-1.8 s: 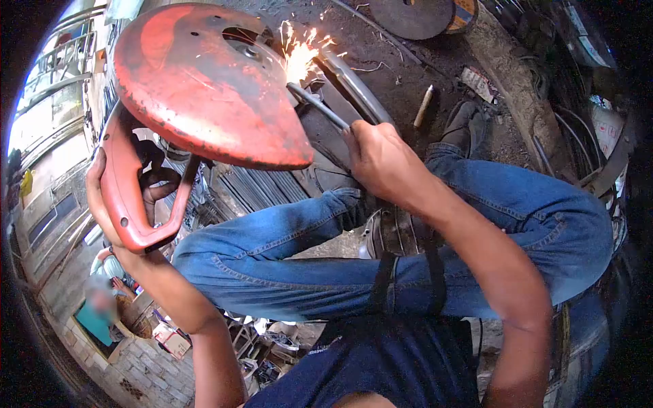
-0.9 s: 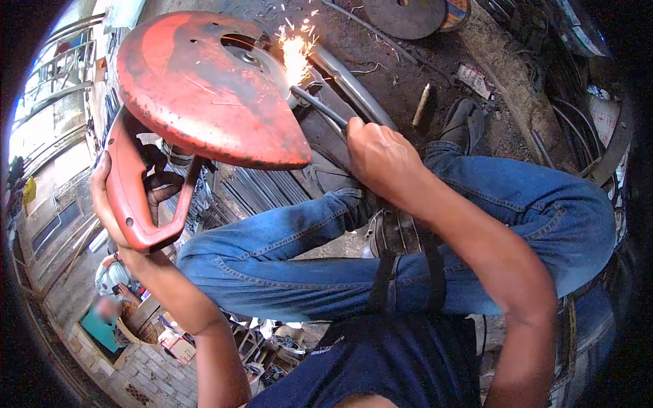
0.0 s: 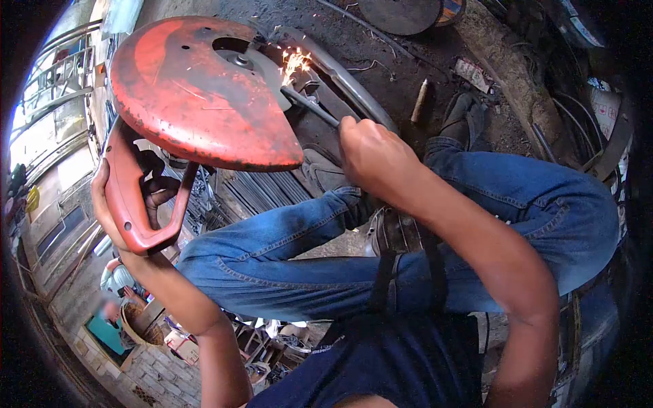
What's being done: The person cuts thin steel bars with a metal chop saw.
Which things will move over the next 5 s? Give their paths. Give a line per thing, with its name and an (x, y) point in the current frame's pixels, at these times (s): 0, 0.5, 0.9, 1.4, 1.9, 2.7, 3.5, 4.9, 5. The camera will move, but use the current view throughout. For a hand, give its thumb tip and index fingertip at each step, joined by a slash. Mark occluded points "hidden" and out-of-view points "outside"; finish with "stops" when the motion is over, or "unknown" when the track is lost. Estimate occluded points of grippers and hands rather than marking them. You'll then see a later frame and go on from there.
red chop saw head: (197, 108) (196, 110) (191, 113) (188, 118) (189, 120) (196, 115) stops
left hand: (102, 163)/(132, 147) (98, 167)/(124, 148) (98, 163)/(130, 151) (100, 161)/(135, 153) (100, 159)/(130, 150) (101, 170)/(127, 153) (112, 168)/(135, 147) (117, 158)/(140, 154) (105, 165)/(135, 149)
right hand: (351, 142)/(355, 142) (346, 136)/(354, 138) (346, 128)/(346, 145) (345, 131)/(341, 152) (350, 132)/(353, 140) (362, 141)/(359, 133) (363, 133)/(358, 117) (337, 135)/(346, 136) (338, 137)/(347, 139)

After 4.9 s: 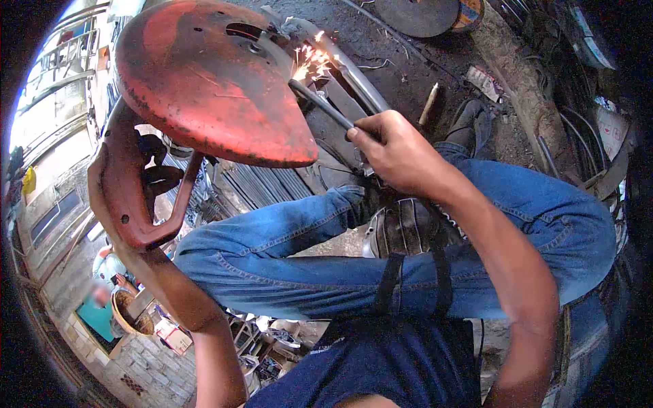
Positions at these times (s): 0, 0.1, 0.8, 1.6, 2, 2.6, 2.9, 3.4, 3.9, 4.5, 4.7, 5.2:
short steel bar: (344, 122) (347, 121) (351, 114) (354, 110) (352, 110) (352, 111) (354, 113) (356, 116) (339, 191) (305, 270) (304, 248) (254, 285)
red chop saw head: (206, 99) (207, 99) (209, 98) (209, 99) (208, 99) (209, 99) (193, 106) (150, 152) (145, 187) (142, 186) (133, 208) (140, 187)
left hand: (117, 144)/(141, 141) (104, 152)/(137, 135) (163, 162)/(139, 138) (110, 146)/(139, 138) (101, 149)/(136, 135) (99, 154)/(141, 129) (100, 148)/(140, 133) (90, 149)/(122, 117) (83, 167)/(118, 139) (92, 163)/(138, 161) (84, 179)/(134, 178) (90, 172)/(138, 157)
right hand: (352, 134)/(360, 136) (352, 136)/(360, 138) (375, 134)/(373, 127) (380, 132)/(374, 113) (378, 131)/(368, 108) (384, 138)/(365, 109) (358, 127)/(359, 111) (364, 143)/(348, 128) (339, 238)/(326, 169) (304, 286)/(296, 253) (306, 265)/(307, 245) (265, 293)/(280, 287)

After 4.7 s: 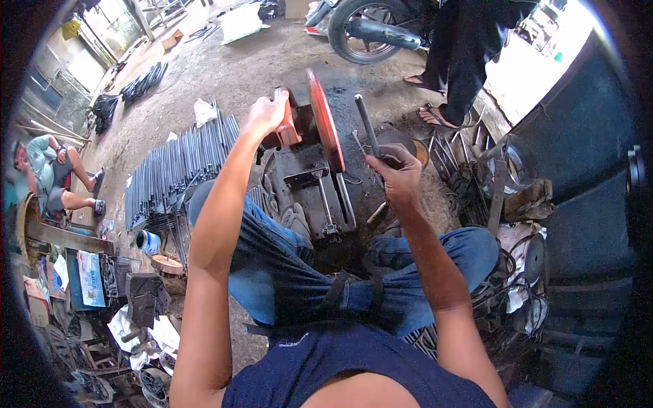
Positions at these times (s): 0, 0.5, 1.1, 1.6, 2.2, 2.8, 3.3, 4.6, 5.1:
short steel bar: (375, 150) (368, 146) (399, 136) (465, 134) (448, 135) (416, 132) (389, 133) (361, 145) (356, 146)
left hand: (285, 89)/(280, 116) (282, 91)/(275, 114) (285, 90)/(276, 113) (256, 71)/(260, 84) (325, 98)/(322, 95) (357, 116)/(361, 115) (358, 115)/(365, 116) (364, 130)/(364, 129) (359, 121)/(357, 120)
right hand: (368, 160)/(374, 152) (361, 156)/(369, 153) (387, 137)/(389, 129) (474, 135)/(461, 125) (456, 131)/(450, 134) (433, 130)/(422, 131) (412, 134)/(398, 134) (357, 168)/(362, 158) (353, 166)/(355, 155)

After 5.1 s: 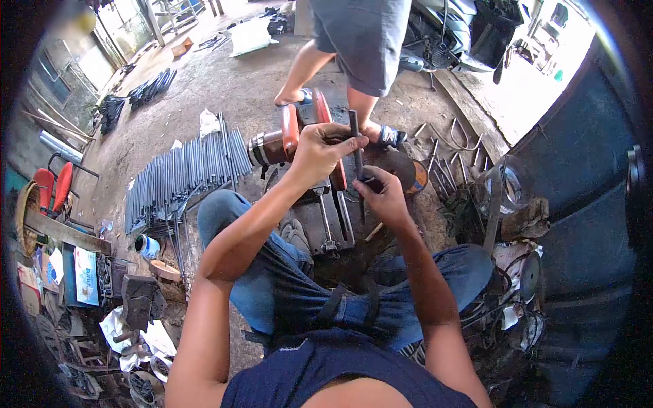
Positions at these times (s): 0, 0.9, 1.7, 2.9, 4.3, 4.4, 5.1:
short steel bar: (359, 165) (357, 167) (371, 162) (372, 185) (360, 189) stops
red chop saw head: (307, 124) (307, 124) (307, 124) (317, 140) (324, 141) stops
left hand: (363, 142)/(361, 141) (356, 134)/(357, 130) (320, 105)/(310, 109) (284, 112)/(290, 122) (293, 113)/(298, 128) (293, 113)/(299, 127) (294, 116)/(297, 121)
right hand: (355, 184)/(357, 173) (351, 185)/(348, 179) (367, 172)/(360, 172) (373, 187)/(376, 199) (361, 190)/(364, 203) (361, 193)/(362, 202) (362, 200)/(360, 204)

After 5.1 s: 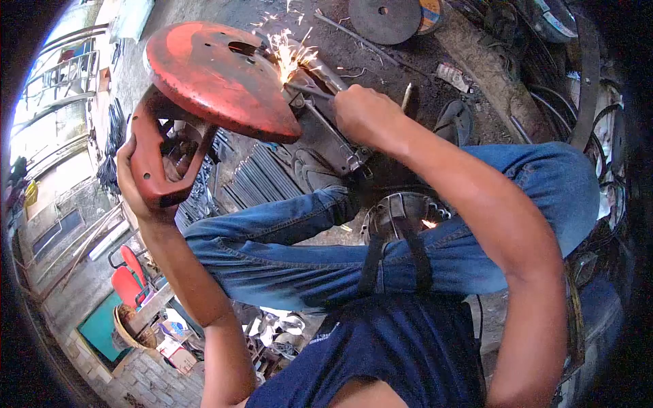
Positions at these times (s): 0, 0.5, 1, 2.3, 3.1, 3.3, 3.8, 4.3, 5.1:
short steel bar: (331, 98) (329, 98) (332, 101) (329, 104) (328, 109) (329, 111) (345, 102) (341, 106) (336, 103)
right hand: (345, 112)/(347, 115) (349, 116)/(350, 119) (350, 119)/(352, 121) (346, 121)/(350, 124) (348, 129)/(350, 132) (344, 131)/(347, 132) (344, 102)/(350, 114) (338, 103)/(348, 120) (334, 108)/(348, 116)

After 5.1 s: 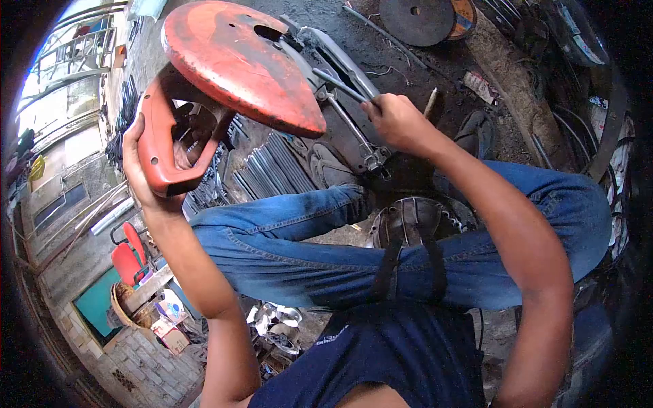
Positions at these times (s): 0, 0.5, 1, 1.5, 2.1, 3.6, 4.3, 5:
right hand: (363, 106)/(375, 116) (366, 116)/(372, 118) (372, 119)/(374, 120) (373, 120)/(374, 120) (374, 129)/(373, 129) (370, 104)/(373, 121) (359, 106)/(373, 121) (373, 118)/(377, 120)

